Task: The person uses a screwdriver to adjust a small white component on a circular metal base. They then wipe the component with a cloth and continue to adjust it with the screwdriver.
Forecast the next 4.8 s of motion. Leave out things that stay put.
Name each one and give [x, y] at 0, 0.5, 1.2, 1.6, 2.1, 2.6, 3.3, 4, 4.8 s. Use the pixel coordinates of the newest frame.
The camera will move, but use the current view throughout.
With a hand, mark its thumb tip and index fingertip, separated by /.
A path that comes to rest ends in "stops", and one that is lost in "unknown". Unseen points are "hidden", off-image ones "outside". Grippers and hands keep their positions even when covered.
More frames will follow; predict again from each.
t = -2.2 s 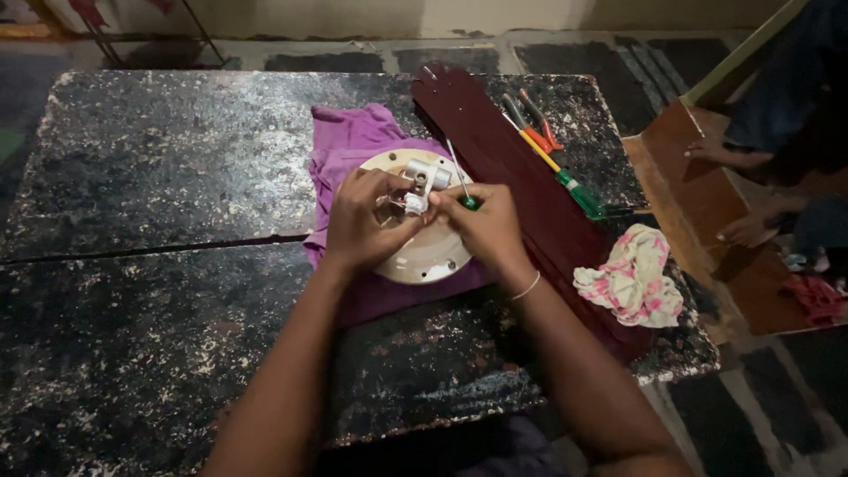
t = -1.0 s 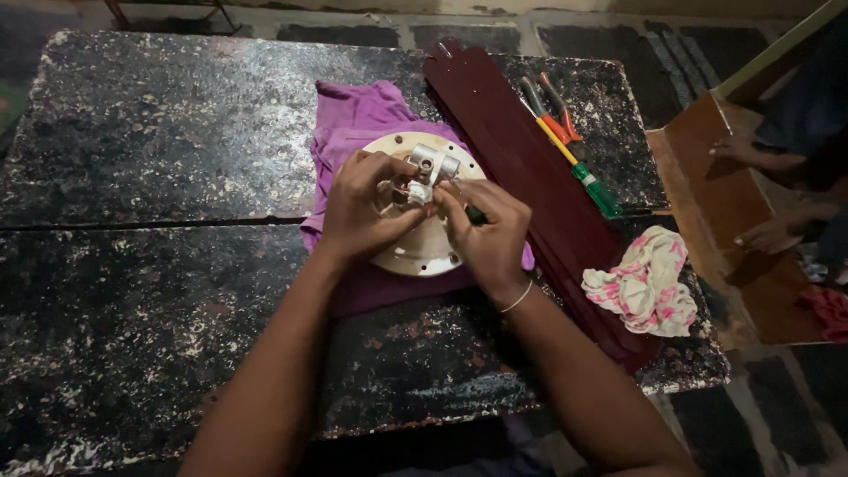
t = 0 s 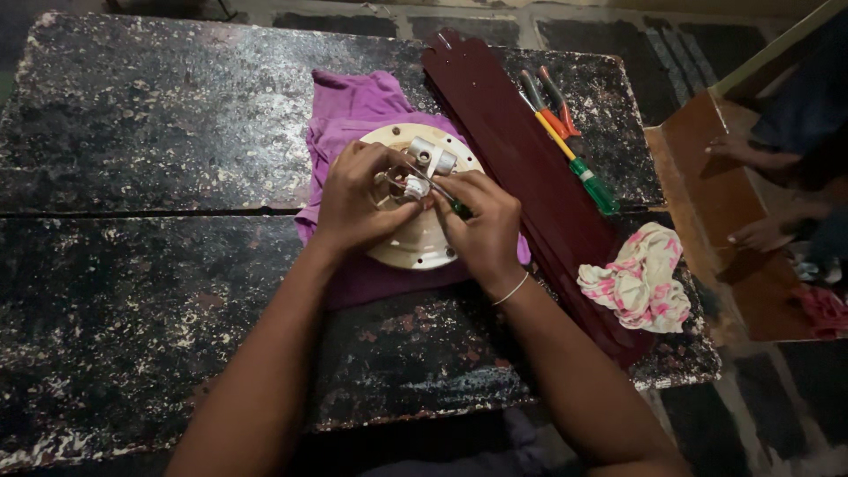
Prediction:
small green-handled screwdriver: [448, 197] [528, 158] [530, 163] [509, 186] [500, 191] [497, 193] [501, 206] [501, 206] [498, 194]
white and pink rag: [639, 281] [639, 281] [639, 281] [639, 281] [639, 281] [639, 281] [639, 281] [497, 302] [480, 323]
silver capacitor with white connector: [427, 164] [429, 164] [432, 168] [430, 169] [432, 169] [431, 178] stops
left hand: [419, 204]/[403, 167] [415, 205]/[407, 164] [419, 203]/[410, 150] [408, 202]/[400, 145] [411, 199]/[403, 136] [401, 191]/[398, 125] [367, 172]/[372, 130] [374, 177]/[381, 167] [359, 163]/[366, 157]
right hand: [435, 194]/[436, 175] [509, 164]/[517, 156] [515, 165]/[521, 162] [497, 192]/[513, 189] [495, 199]/[509, 191] [500, 184]/[507, 176] [599, 178]/[611, 169] [515, 294]/[524, 276] [494, 193]/[499, 185]

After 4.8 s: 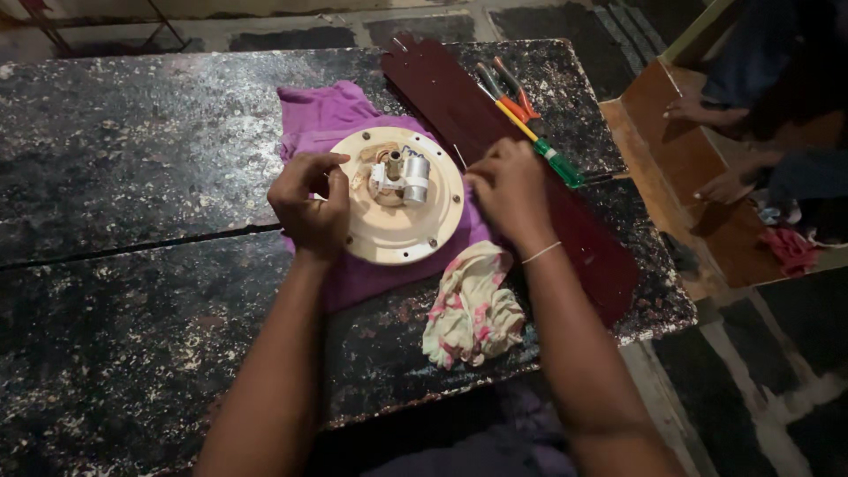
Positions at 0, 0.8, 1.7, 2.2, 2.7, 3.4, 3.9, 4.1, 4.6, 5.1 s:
small green-handled screwdriver: [473, 183] [474, 194] [519, 182] stops
white and pink rag: [473, 307] [473, 307] [472, 309] [463, 191] [411, 208] [412, 211] [403, 207] [400, 211] [404, 215] [434, 206]
silver capacitor with white connector: [408, 179] [408, 179] [408, 179] [404, 180] [389, 180] [393, 182] [392, 181] [402, 168] [397, 175] [408, 166]
left hand: [334, 168]/[340, 161] [348, 174]/[355, 167] [343, 172]/[346, 159] [360, 186]/[359, 159] [375, 189]/[366, 163] [392, 205]/[372, 167] [382, 202]/[371, 173] [383, 202]/[374, 171] [392, 198]/[376, 170] [390, 184]/[376, 166]
right hand: [470, 183]/[473, 174] [472, 210]/[488, 197] [480, 256]/[498, 252] [474, 163]/[485, 161] [406, 185]/[415, 171] [412, 199]/[416, 167] [399, 199]/[388, 172] [409, 211]/[398, 187] [418, 205]/[410, 177] [460, 179]/[463, 165]

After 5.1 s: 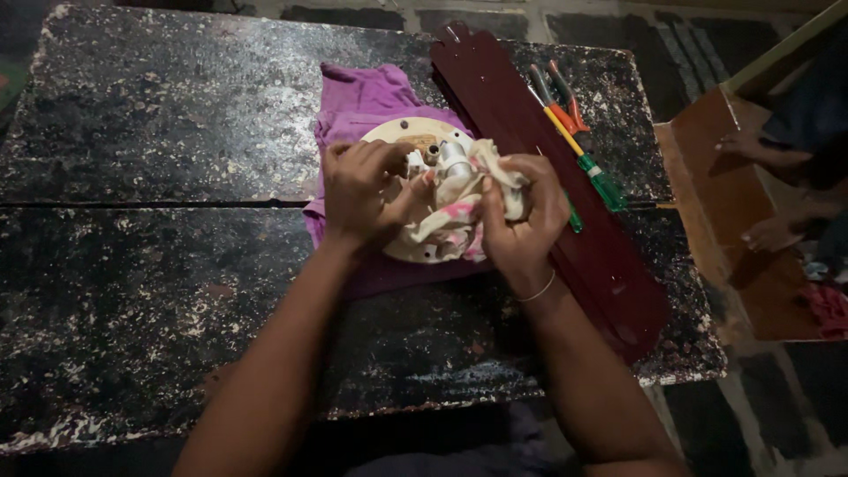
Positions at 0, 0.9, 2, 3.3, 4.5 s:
white and pink rag: [466, 208] [412, 237] [425, 233] [456, 234] [473, 224]
left hand: [424, 179]/[412, 159] [430, 169]/[419, 142] [423, 166]/[412, 144] stops
right hand: [497, 184]/[503, 169] [426, 224]/[434, 210] [442, 209]/[434, 189] [457, 204]/[452, 182] [465, 219]/[460, 146]

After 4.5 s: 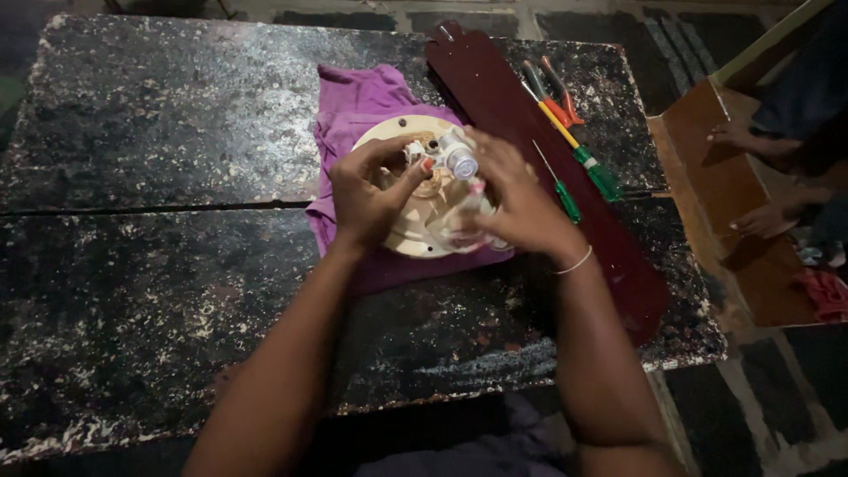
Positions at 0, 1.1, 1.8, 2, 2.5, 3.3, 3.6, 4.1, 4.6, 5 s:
white and pink rag: [473, 219] [513, 174] [480, 199] [422, 209] [454, 215] [450, 220] [457, 209] [410, 223] [413, 226] [411, 235]
silver capacitor with white connector: [450, 156] [440, 168] [440, 168] [440, 168] [440, 168] [395, 177] [394, 180] [392, 176] [393, 174] [398, 172]
left hand: [425, 167]/[411, 145] [392, 141]/[385, 118] [363, 132]/[358, 113] [357, 140]/[354, 127] [338, 127]/[329, 117] [381, 148]/[388, 128] [402, 204]/[402, 148] [385, 207]/[394, 162] [387, 199]/[396, 164] [391, 192]/[392, 160]
right hand: [465, 214]/[458, 142] [511, 164]/[513, 142] [470, 189]/[488, 170] [412, 217]/[421, 195] [442, 214]/[444, 206] [440, 226]/[434, 206] [453, 208]/[447, 183] [409, 241]/[396, 215] [412, 237]/[403, 196] [408, 253]/[393, 229]

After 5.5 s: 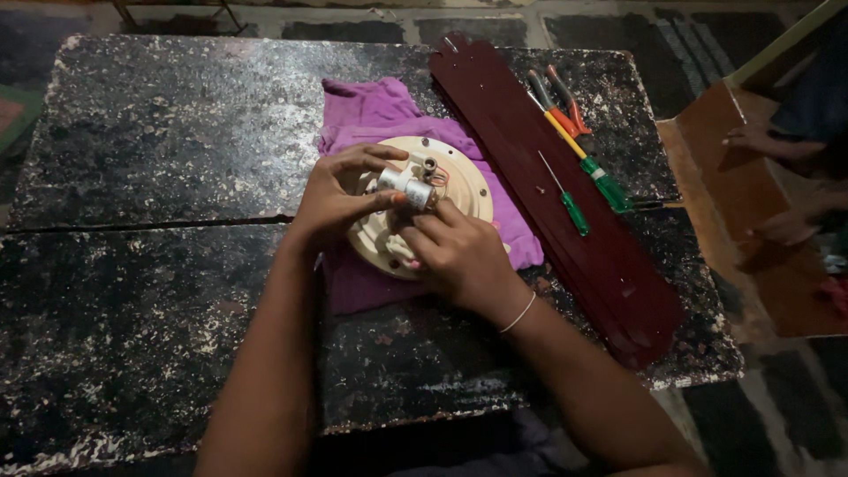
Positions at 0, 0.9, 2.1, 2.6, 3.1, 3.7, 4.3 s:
white and pink rag: [408, 244] [469, 221] [446, 241] [427, 248] [472, 209] [446, 251] [472, 232]
right hand: [415, 254]/[403, 231] [468, 225]/[450, 197] [446, 249]/[436, 219] [435, 263]/[409, 232] [466, 214]/[452, 188] [442, 254]/[428, 231] [474, 238]/[451, 207]

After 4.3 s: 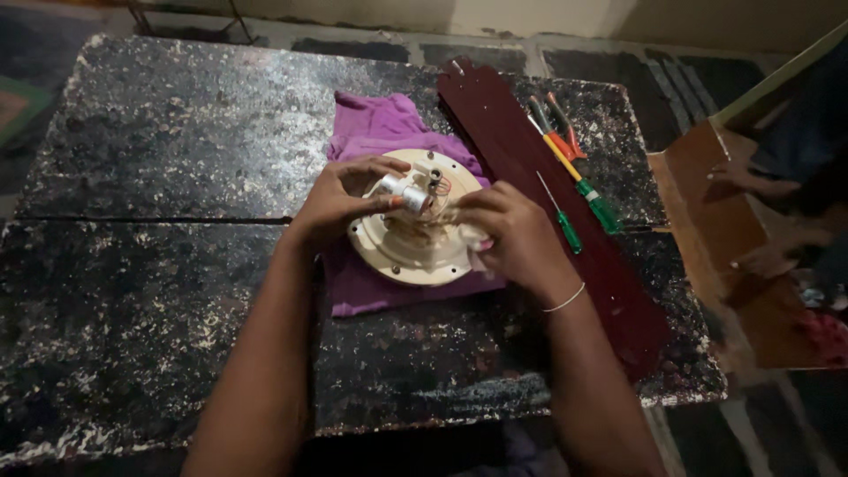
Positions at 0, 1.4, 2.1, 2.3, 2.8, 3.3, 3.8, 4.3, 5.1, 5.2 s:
white and pink rag: [473, 240] [467, 259] [499, 210] [494, 215] [472, 218] [506, 200] [404, 238] [404, 236] [438, 239] [447, 239]
silver capacitor with white connector: [404, 193] [415, 217] [415, 217] [424, 219] [430, 217] [431, 208] [432, 205] [428, 203] stops
left hand: [397, 208]/[401, 180] [382, 160]/[387, 140] [405, 180]/[395, 152] [413, 240]/[421, 164] [409, 218]/[418, 177] [422, 205]/[414, 178] stops
right hand: [474, 247]/[454, 216] [465, 256]/[461, 236] [505, 198]/[508, 183] [506, 202]/[496, 195] [464, 225]/[461, 191] [506, 199]/[522, 197] [400, 253]/[402, 229] [393, 253]/[415, 239] [437, 254]/[444, 235] [445, 248]/[457, 237]

